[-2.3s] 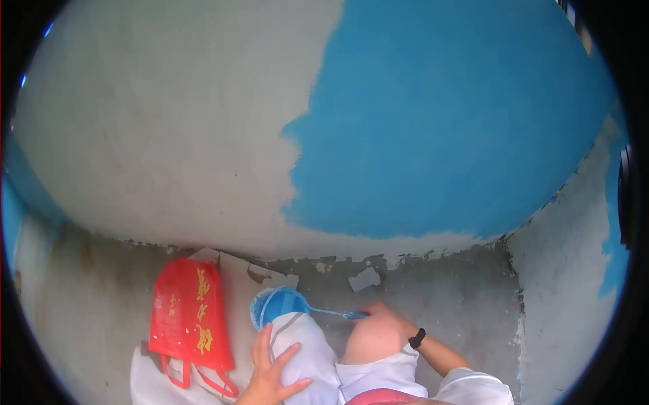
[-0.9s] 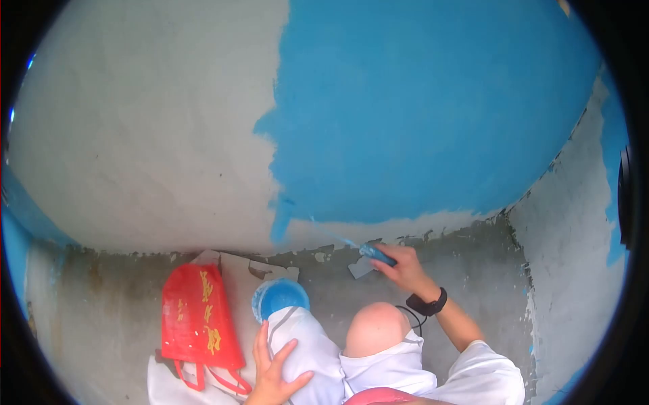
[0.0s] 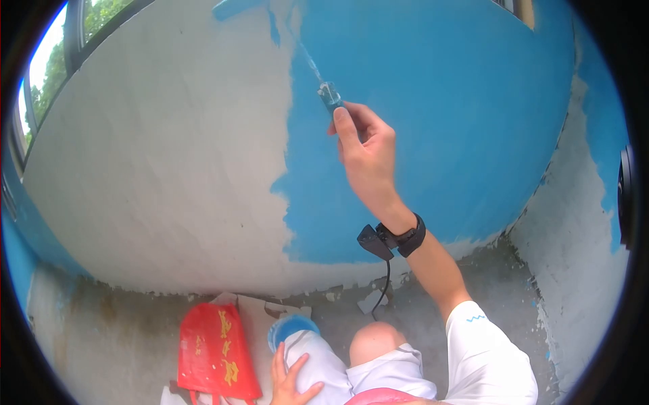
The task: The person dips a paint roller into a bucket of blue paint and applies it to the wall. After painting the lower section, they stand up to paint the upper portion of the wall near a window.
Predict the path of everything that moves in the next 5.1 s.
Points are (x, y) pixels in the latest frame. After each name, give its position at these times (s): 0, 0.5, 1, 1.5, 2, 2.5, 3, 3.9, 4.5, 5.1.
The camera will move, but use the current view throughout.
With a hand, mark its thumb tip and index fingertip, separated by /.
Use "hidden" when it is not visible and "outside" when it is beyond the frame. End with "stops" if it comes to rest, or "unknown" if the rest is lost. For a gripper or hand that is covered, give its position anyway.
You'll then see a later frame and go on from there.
blue paint roller: (302, 49) (304, 86) (333, 183) (350, 227) (345, 168) (363, 239) (368, 197) (373, 242) (373, 234) (374, 222)
right hand: (338, 112)/(331, 114) (311, 147)/(311, 165) (340, 233)/(342, 242) (357, 275)/(357, 282) (347, 215)/(346, 226) (364, 283)/(364, 287) (371, 238)/(364, 247) (376, 284)/(375, 293) (376, 270)/(376, 280) (378, 269)/(377, 279)

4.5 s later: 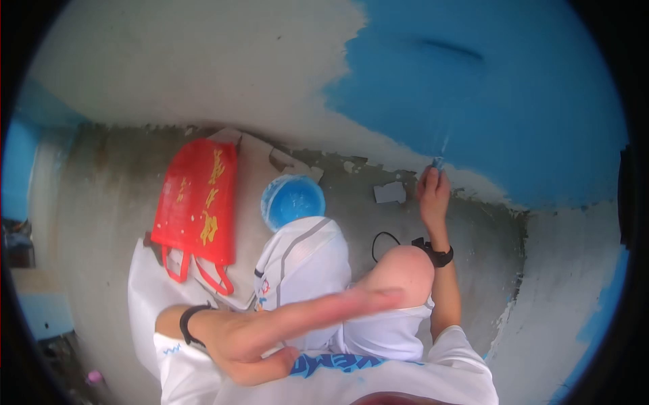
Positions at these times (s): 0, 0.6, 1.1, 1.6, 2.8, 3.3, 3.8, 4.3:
blue paint roller: (448, 124) (461, 111) (420, 53) (411, 144) (419, 148) (433, 123) (425, 141) (429, 81)
left hand: (299, 360)/(371, 300) outside (288, 327)/(344, 294) (313, 319)/(317, 265) (315, 303)/(319, 254) (286, 256)/(273, 224) (306, 261)/(311, 255) (335, 265)/(351, 258)
right hand: (432, 169)/(425, 180) (438, 170)/(429, 181) (413, 118)/(413, 121) (405, 193)/(405, 191) (412, 200)/(410, 203) (419, 179)/(415, 185) (414, 192)/(411, 199) (423, 153)/(421, 157)

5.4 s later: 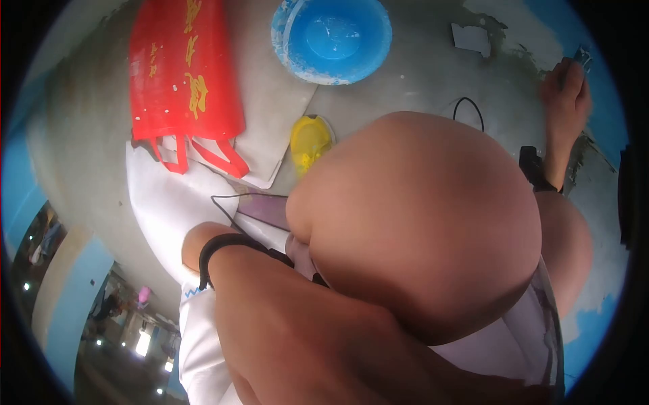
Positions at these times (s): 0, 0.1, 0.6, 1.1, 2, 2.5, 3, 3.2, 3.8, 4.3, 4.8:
blue paint roller: (583, 56) (583, 58) (582, 62) (579, 63) (576, 47) (574, 38) hidden hidden hidden hidden hidden
left hand: (334, 365)/(384, 361) (327, 366)/(376, 358) (317, 384)/(373, 371) (275, 397)/(328, 385) (272, 351)/(376, 368) (226, 340)/outside (271, 328)/(304, 278) (379, 329)/(280, 198) (386, 286)/(273, 154) (379, 269)/(267, 138) (379, 261)/(273, 114)
right hand: (570, 60)/(553, 67) (571, 64)/(555, 68) (571, 67)/(556, 77) (568, 68)/(553, 79) (568, 68)/(557, 79) (560, 70)/(551, 78) unknown

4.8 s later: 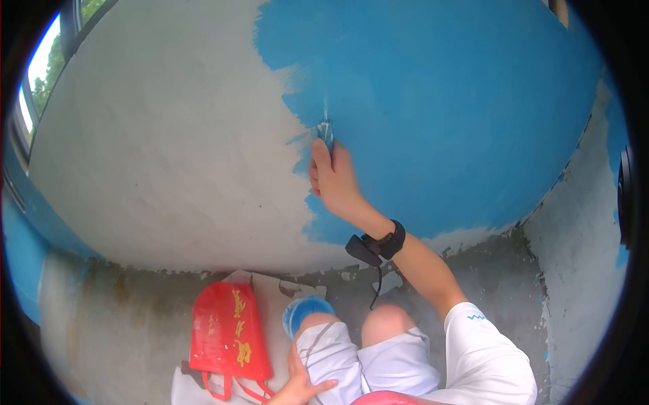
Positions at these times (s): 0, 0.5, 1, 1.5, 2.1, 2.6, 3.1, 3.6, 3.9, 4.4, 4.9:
blue paint roller: (326, 86) (345, 191) (348, 120) (339, 166) (366, 221) (333, 141) (352, 213) (371, 207) (339, 162) (321, 196) (341, 195)
left hand: (337, 384)/(289, 345) (339, 395)/(288, 358) (337, 388)/(290, 351) unknown
right hand: (313, 142)/(315, 159) (349, 235)/(351, 239) (358, 174)/(360, 191) (345, 217)/(353, 233) (376, 265)/(383, 276) (337, 183)/(345, 204) (362, 252)/(369, 260) (388, 258)/(394, 269) (351, 205)/(364, 221) (352, 232)/(367, 246) (360, 232)/(371, 246)

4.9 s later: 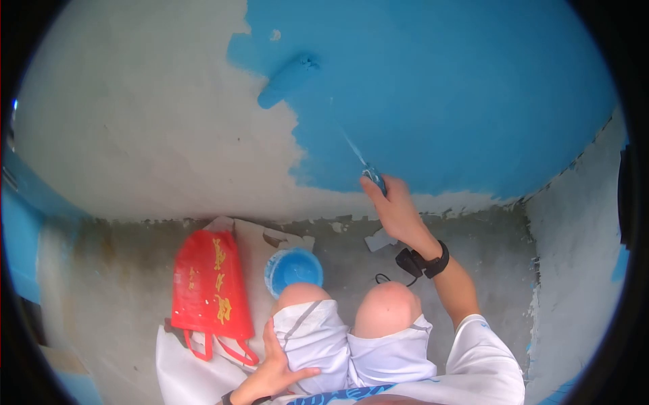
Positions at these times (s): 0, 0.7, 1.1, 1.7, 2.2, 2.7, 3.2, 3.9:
blue paint roller: (339, 128) (312, 121) (309, 139) (341, 171) (302, 151) (368, 188) (287, 168) (409, 202)
right hand: (361, 177)/(373, 196) (336, 165)/(350, 184) (329, 183)/(340, 196) (358, 211)/(367, 220) (328, 190)/(344, 196) (390, 227)/(401, 231) (321, 197)/(339, 200) (425, 245)/(432, 249)

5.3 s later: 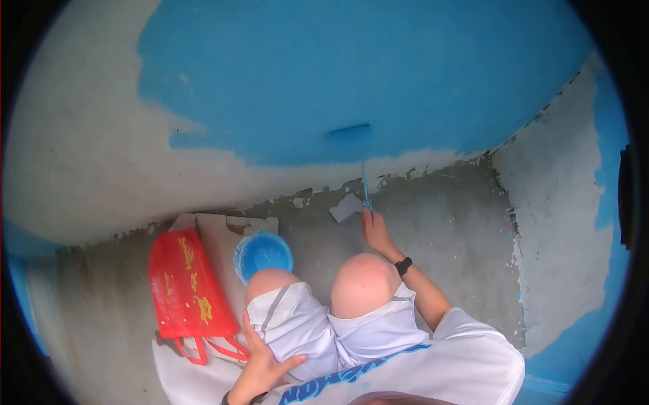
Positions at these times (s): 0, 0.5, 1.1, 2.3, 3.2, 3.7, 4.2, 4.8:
blue paint roller: (364, 170) (356, 130) (361, 190) (363, 175) (379, 184) (402, 171) (386, 188) (384, 188)
right hand: (364, 210)/(363, 223) (355, 176)/(355, 187) (366, 222)/(370, 239) (371, 217)/(377, 236) (390, 219)/(391, 236) (413, 205)/(413, 224) (397, 211)/(400, 227) (393, 212)/(396, 227)

